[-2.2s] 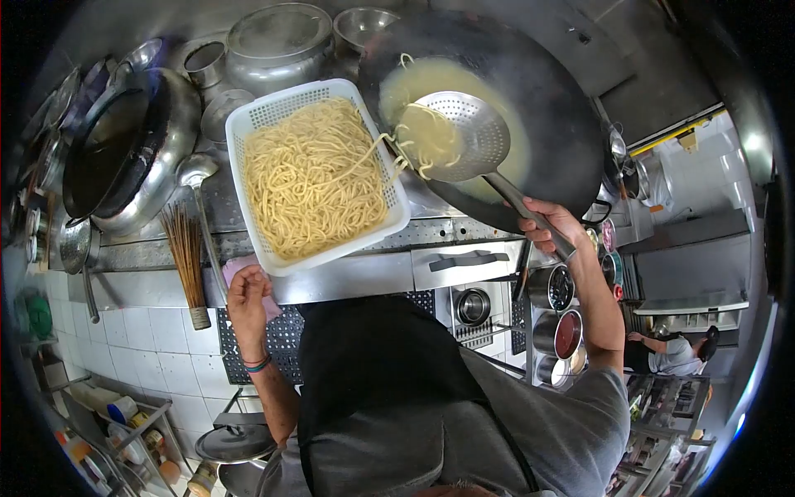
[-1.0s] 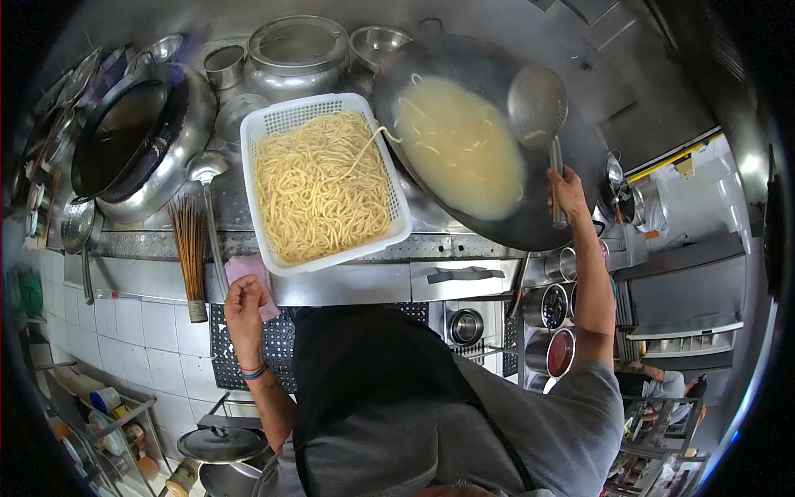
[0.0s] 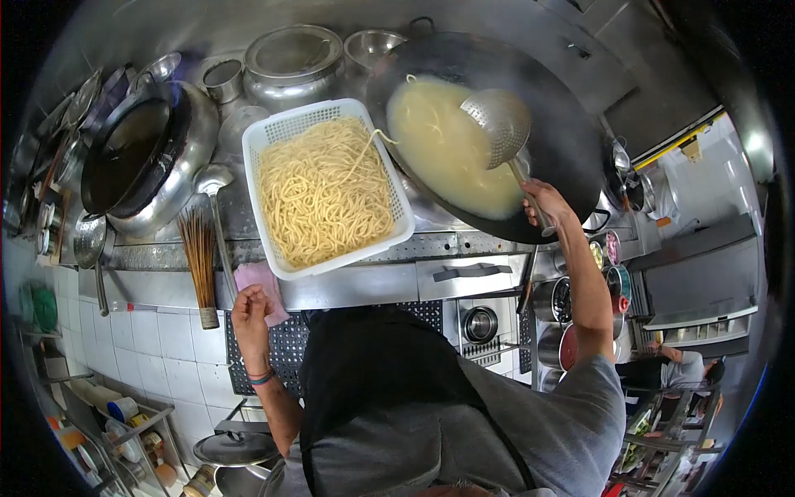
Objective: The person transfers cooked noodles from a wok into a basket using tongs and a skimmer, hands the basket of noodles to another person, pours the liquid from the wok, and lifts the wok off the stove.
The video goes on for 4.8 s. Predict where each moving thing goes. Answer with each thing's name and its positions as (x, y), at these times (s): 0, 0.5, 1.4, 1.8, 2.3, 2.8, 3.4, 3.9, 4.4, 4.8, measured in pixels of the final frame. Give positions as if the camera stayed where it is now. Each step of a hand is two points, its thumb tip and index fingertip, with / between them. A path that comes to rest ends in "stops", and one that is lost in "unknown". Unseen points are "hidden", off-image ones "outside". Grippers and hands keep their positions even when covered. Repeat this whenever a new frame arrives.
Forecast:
large perforated steel skimmer: (501, 135) (455, 137) (381, 116) (449, 73) (551, 126) (504, 146) (447, 127) (427, 115) (371, 100) (515, 82)
right hand: (524, 184)/(521, 187) (495, 182)/(491, 191) (440, 199)/(434, 184) (490, 167)/(493, 149) (555, 171)/(557, 172) (522, 190)/(515, 195) (484, 170)/(483, 181) (489, 176)/(479, 182) (437, 197)/(436, 164) (531, 149)/(532, 141)

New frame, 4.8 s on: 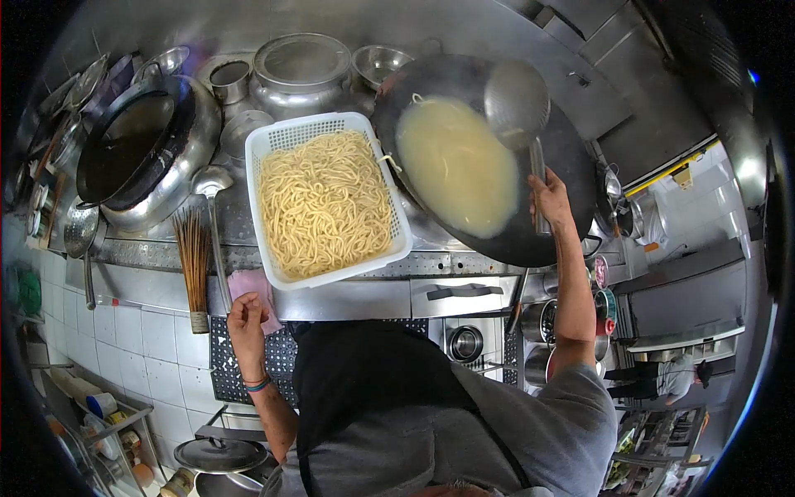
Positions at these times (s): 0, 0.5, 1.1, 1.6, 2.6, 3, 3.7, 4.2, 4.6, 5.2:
large perforated steel skimmer: (520, 111) (541, 179) (480, 177) (448, 163) (479, 100) (552, 142) (494, 128) (460, 117) (440, 114) (443, 85)
left hand: (255, 300)/(258, 296) (265, 288)/(267, 283) (264, 283)/(267, 279) (253, 301)/(256, 298) (257, 300)/(260, 295) (257, 301)/(257, 298) (256, 297)/(258, 294) (256, 296)/(257, 293) stops
right hand: (531, 176)/(532, 168) (549, 225)/(549, 229) (506, 219)/(506, 225) (496, 215)/(493, 226) (511, 187)/(511, 170) (546, 182)/(548, 184) (498, 163)/(495, 169) (477, 158)/(475, 165) (477, 164)/(473, 169) (482, 171)/(487, 152)

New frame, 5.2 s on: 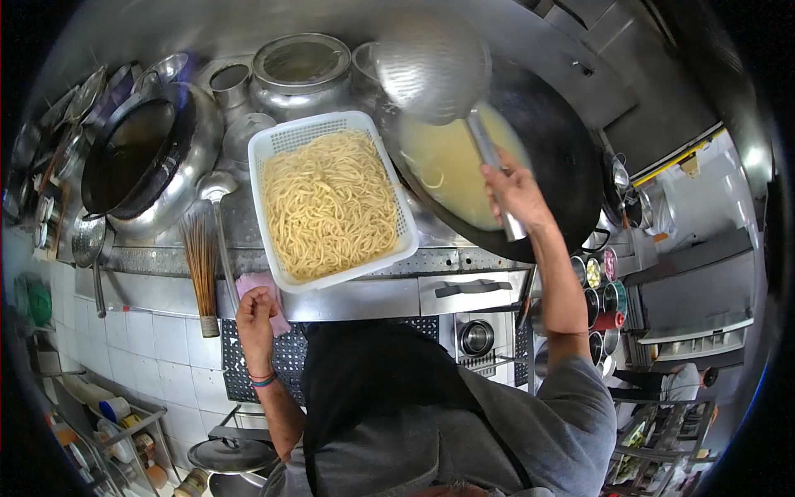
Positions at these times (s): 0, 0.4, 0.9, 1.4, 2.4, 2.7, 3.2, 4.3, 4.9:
large perforated steel skimmer: (442, 81) (558, 139) (525, 171) (490, 183) (384, 127) (460, 93) (542, 147) (461, 159) (408, 135)
left hand: (265, 296)/(268, 291) (265, 302)/(268, 298) (276, 282)/(278, 277) (270, 292)/(273, 288) stops
right hand: (485, 168)/(490, 148) (562, 187)/(564, 187) (553, 218)/(552, 220) (542, 228)/(537, 233) (460, 219)/(454, 188) (508, 186)/(508, 165) (547, 191)/(546, 195) (506, 210)/(500, 217) (472, 220)/(461, 204)

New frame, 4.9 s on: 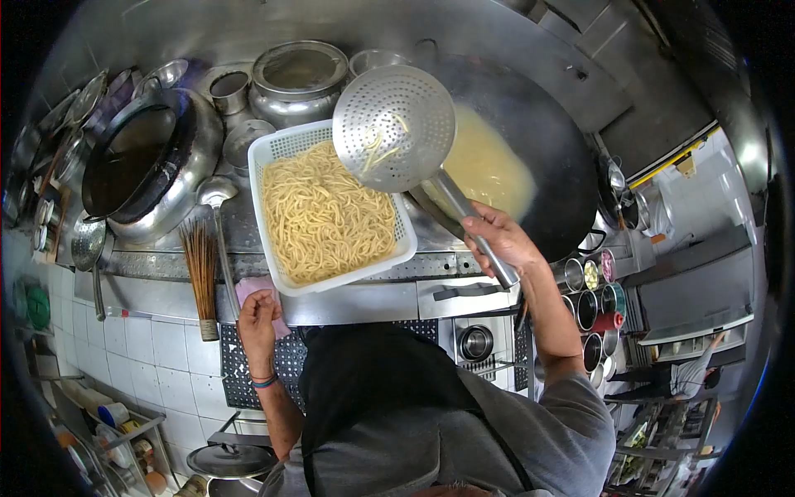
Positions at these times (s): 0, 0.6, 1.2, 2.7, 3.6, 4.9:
large perforated steel skimmer: (405, 139) (528, 127) (527, 205) (486, 101) (503, 127) (377, 115)
right hand: (468, 221)/(457, 206) (550, 202)/(552, 187) (562, 241)/(559, 246) (516, 176)/(515, 166) (505, 160)/(500, 162) (452, 194)/(448, 167)

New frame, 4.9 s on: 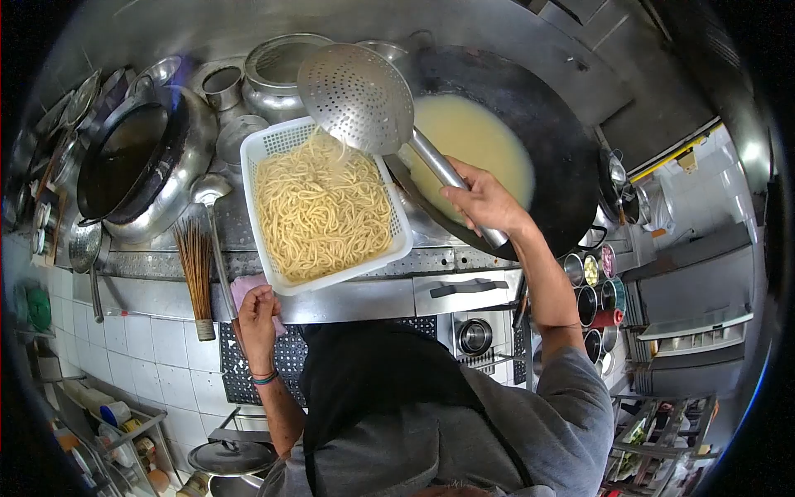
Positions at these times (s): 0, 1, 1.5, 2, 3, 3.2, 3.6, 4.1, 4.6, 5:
large perforated steel skimmer: (369, 109) (527, 150) (497, 145) (447, 139) (467, 90) (526, 115) (538, 173) (469, 173) (431, 133) (384, 113)
left hand: (268, 293)/(269, 288) (264, 288)/(267, 283) (265, 290)/(268, 285) (260, 300)/(263, 295) (259, 301)/(262, 297) (261, 303)/(264, 299) (265, 293)/(268, 289) (261, 296)/(264, 290) (254, 305)/(257, 301) (253, 301)/(256, 297)
right hand: (447, 191)/(443, 163) (535, 198)/(536, 198) (512, 192)/(511, 196) (482, 185)/(478, 192) (501, 176)/(502, 157) (541, 175)/(540, 170) (571, 210)/(568, 214) (515, 212)/(513, 220) (496, 187)/(491, 197) (454, 191)/(449, 171)

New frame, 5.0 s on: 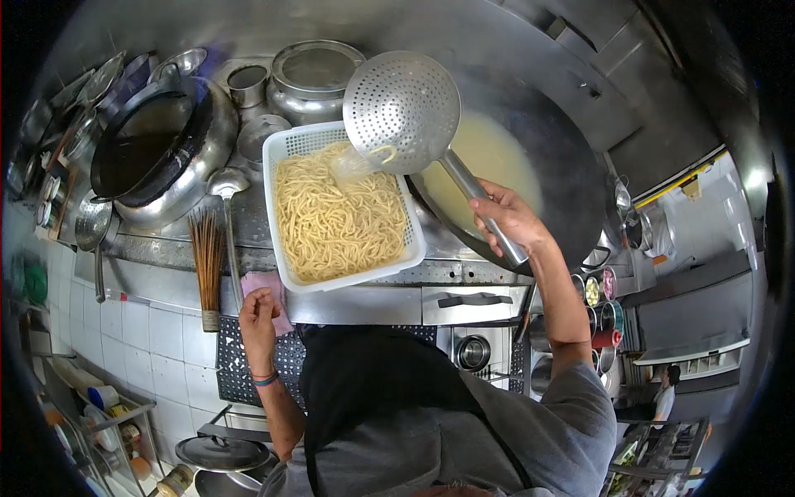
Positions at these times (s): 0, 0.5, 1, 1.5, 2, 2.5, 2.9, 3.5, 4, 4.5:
large perforated steel skimmer: (414, 124) (538, 136) (544, 167) (480, 150) (450, 138) (418, 131) (425, 99) (309, 126) (231, 109) (257, 136)
left hand: (267, 295)/(270, 292) (268, 300)/(270, 295) (273, 294)/(276, 290) (262, 306)/(266, 303) (268, 300)/(271, 296) (267, 301)/(271, 298) (264, 302)/(267, 298) (320, 263)/(327, 263) (235, 187)/(230, 188) (239, 200)/(231, 205)
right hand: (474, 203)/(469, 184) (550, 189)/(548, 185) (547, 201)/(543, 206) (498, 183)/(497, 192) (494, 185)/(489, 194) (472, 217)/(466, 196) (450, 226)/(464, 178) (303, 233)/(305, 222) (333, 255)/(323, 255) (420, 250)/(431, 241)

